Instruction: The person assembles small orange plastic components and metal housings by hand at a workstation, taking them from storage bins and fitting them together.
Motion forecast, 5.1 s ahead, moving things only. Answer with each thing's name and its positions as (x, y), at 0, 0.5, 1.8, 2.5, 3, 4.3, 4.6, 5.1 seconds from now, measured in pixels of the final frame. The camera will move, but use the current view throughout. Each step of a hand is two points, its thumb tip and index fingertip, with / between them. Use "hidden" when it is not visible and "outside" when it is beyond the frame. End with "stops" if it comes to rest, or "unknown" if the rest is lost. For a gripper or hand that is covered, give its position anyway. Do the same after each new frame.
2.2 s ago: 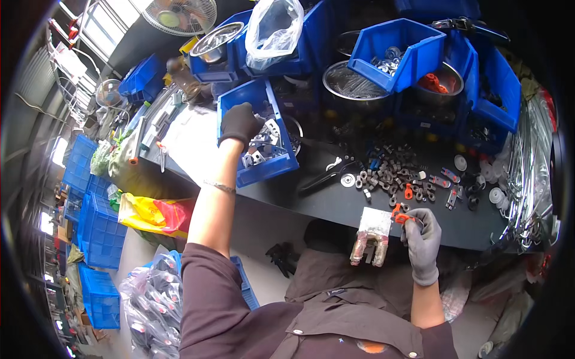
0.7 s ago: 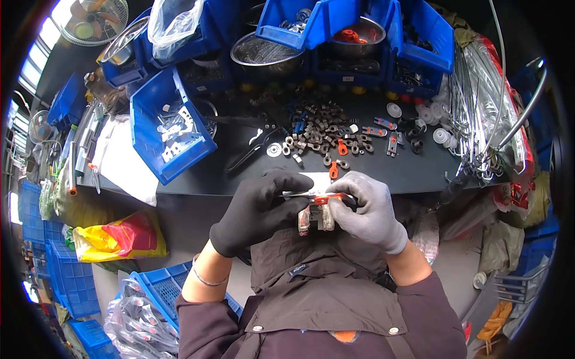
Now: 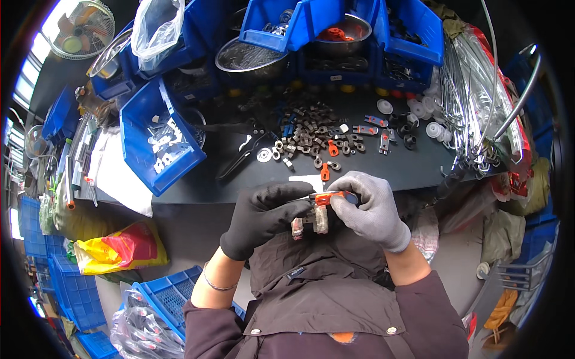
orange plastic component: (327, 197) (333, 199) (349, 168) (341, 177) (398, 125) stops
orange plastic component: (333, 148) (333, 148) (333, 148) (333, 148) (337, 152) (328, 155) (323, 163) (321, 180)
flat metal housing: (307, 197) (317, 196) (345, 164) (340, 169) (397, 122) (392, 124) stops
left hand: (303, 206)/(307, 189) (316, 201)/(318, 191) (338, 153)/(339, 146) (326, 147)/(348, 149) (327, 155)/(335, 143) (311, 159)/(317, 149) (312, 168)/(309, 148) (308, 185)/(305, 163)
right hand: (338, 199)/(334, 191) (334, 203)/(333, 197) (355, 173)/(356, 176) (348, 182)/(346, 192) (401, 132)/(402, 137) (336, 159)/(339, 159) (336, 168)/(339, 165) (333, 183)/(332, 178)

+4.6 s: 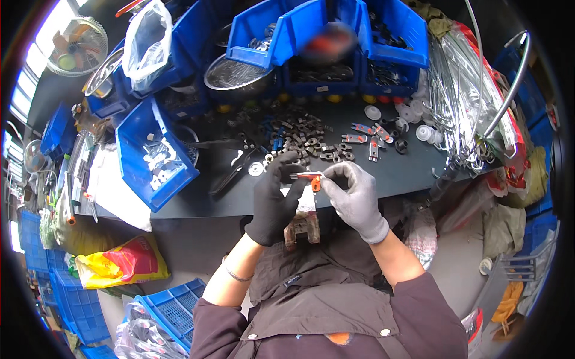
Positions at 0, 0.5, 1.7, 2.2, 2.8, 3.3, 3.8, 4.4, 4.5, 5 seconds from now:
orange plastic component: (313, 176) (312, 192) (291, 192) (310, 204) (322, 209) (329, 214) (334, 203) (336, 194) (363, 155) hidden
flat metal housing: hidden hidden (250, 192) (291, 204) (305, 203) (323, 215) (325, 204) (331, 195) (358, 154) hidden
left hand: (302, 181)/(298, 162) (298, 198)/(294, 177) (243, 193)/(242, 180) (285, 208)/(288, 196) (303, 206)/(308, 197) (314, 218)/(315, 211) (311, 196)/(323, 187) (298, 203)/(305, 192) (278, 197)/(285, 186) (156, 152)/(154, 143)
right hand: (325, 180)/(329, 177) (323, 194)/(322, 190) (303, 192)/(302, 183) (321, 205)/(318, 197) (322, 217)/(319, 197) (343, 212)/(342, 214) (346, 203)/(344, 205) (353, 190)/(353, 195) (379, 161)/(379, 166) (331, 176)/(335, 164)

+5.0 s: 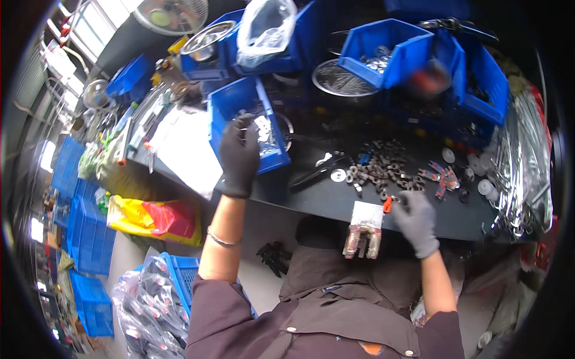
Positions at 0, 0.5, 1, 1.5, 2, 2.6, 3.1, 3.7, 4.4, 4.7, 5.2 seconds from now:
orange plastic component: (388, 205) (393, 206) (399, 207) (405, 209) (385, 216) (386, 221) (402, 213) (401, 217) (390, 211) (382, 216) (386, 232)
flat metal housing: hidden hidden hidden hidden hidden hidden hidden hidden (335, 184) (353, 210) (364, 225)
left hand: (252, 127)/(251, 118) (266, 126)/(258, 114) (260, 101)/(261, 99) (368, 203)/(377, 197) (377, 215)/(384, 212) (383, 222)/(387, 201) (229, 98)/(226, 90) (262, 105)/(258, 103) (321, 182)/(332, 167) (351, 216)/(352, 199) (359, 232)/(364, 219)
right hand: (401, 202)/(408, 192) (390, 208)/(390, 198) (398, 206)/(401, 202) (413, 210)/(413, 202) (394, 227)/(395, 219) (391, 225)/(392, 219) (408, 217)/(409, 214) (406, 220)/(407, 218) (394, 218)/(395, 211) (389, 221)/(388, 212) (394, 233)/(393, 230)

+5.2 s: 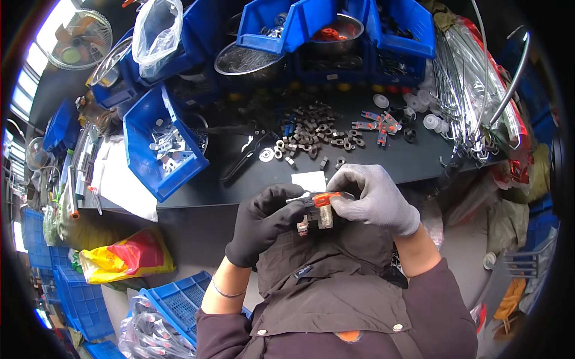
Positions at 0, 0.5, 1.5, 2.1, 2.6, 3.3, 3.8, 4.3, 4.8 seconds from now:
orange plastic component: (323, 198) (330, 200) (345, 192) (360, 166) (397, 141) (397, 143) (392, 139) stops
flat metal housing: (300, 198) (315, 198) (334, 193) (352, 165) (393, 139) (395, 141) (390, 138) stops
left hand: (298, 207)/(299, 192) (310, 202)/(314, 195) (326, 197)/(329, 191) (312, 183)/(296, 147) (169, 112)/(169, 108) (180, 147)/(177, 127) (178, 162)/(178, 128) (160, 146)/(162, 138) (142, 136)/(139, 124)
right hand: (335, 196)/(334, 194) (337, 202)/(332, 193) (357, 191)/(357, 194) (373, 163)/(373, 168) (407, 139)/(408, 139) (407, 147)/(410, 143) (402, 146)/(402, 143) (363, 47)/(365, 39) (316, 40)/(312, 37)

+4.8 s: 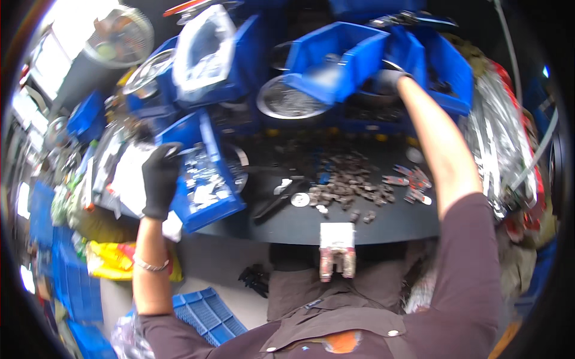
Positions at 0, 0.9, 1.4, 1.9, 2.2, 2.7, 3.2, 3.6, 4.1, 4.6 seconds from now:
orange plastic component: hidden hidden hidden hidden hidden (402, 220) (398, 216) (396, 227) (363, 241) (368, 245)
bunch of metal housings: hidden (262, 178) (340, 202) (350, 208) stops
left hand: (178, 159)/(177, 146) (255, 163)/(255, 152) (337, 193)/(337, 188) (341, 208)/(344, 194) (334, 197)/(338, 190) (328, 210)/(330, 195) (343, 229)/(347, 217) (341, 230)/(345, 221) (352, 239)/(358, 228) (362, 250)/(367, 236)
right hand: (363, 85)/(358, 80) (392, 73)/(389, 65) (395, 73)/(389, 64) (395, 148)/(388, 142) (387, 208)/(380, 203) (410, 213)/(407, 205) (405, 219)/(401, 213) (401, 230)/(401, 224) (377, 246)/(380, 240) (371, 251)/(377, 239)

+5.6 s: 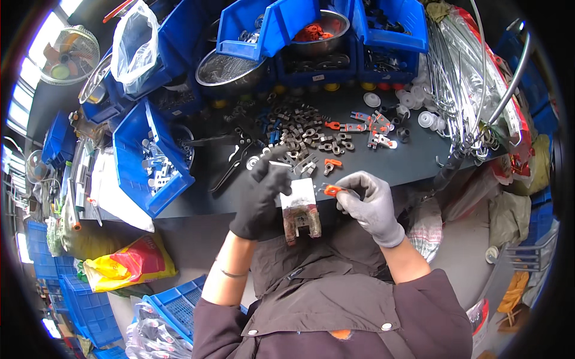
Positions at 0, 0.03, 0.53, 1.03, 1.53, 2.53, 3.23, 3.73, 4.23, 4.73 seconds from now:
orange plastic component: (333, 190) (331, 190) (322, 199) (334, 214) (331, 207) (387, 137) hidden hidden hidden hidden
orange plastic component: (332, 126) (332, 126) (332, 126) (332, 126) (332, 126) (332, 126) (337, 121) (317, 158) (301, 172) (310, 185)
flat metal housing: (279, 164) (286, 170) (301, 198) (318, 213) (319, 203) (383, 135) hidden hidden hidden hidden
flat metal housing: hidden hidden hidden hidden hidden hidden (311, 172) (286, 152) (289, 165) hidden
left hand: (283, 167)/(280, 153) (288, 174)/(287, 160) (299, 205)/(301, 189) (315, 219)/(318, 206) (313, 210)/(318, 198) (283, 174)/(285, 162) (301, 169)/(302, 158) (290, 160)/(295, 153) (297, 173)/(297, 162) (310, 189)/(310, 173)
right hand: (340, 194)/(338, 190) (338, 193)/(336, 188) (332, 202)/(330, 196) (341, 215)/(338, 212) (341, 208)/(339, 203) (392, 135)/(398, 137) (335, 126)/(335, 117) (330, 155)/(328, 149) (313, 181)/(318, 175) (320, 186)/(311, 180)

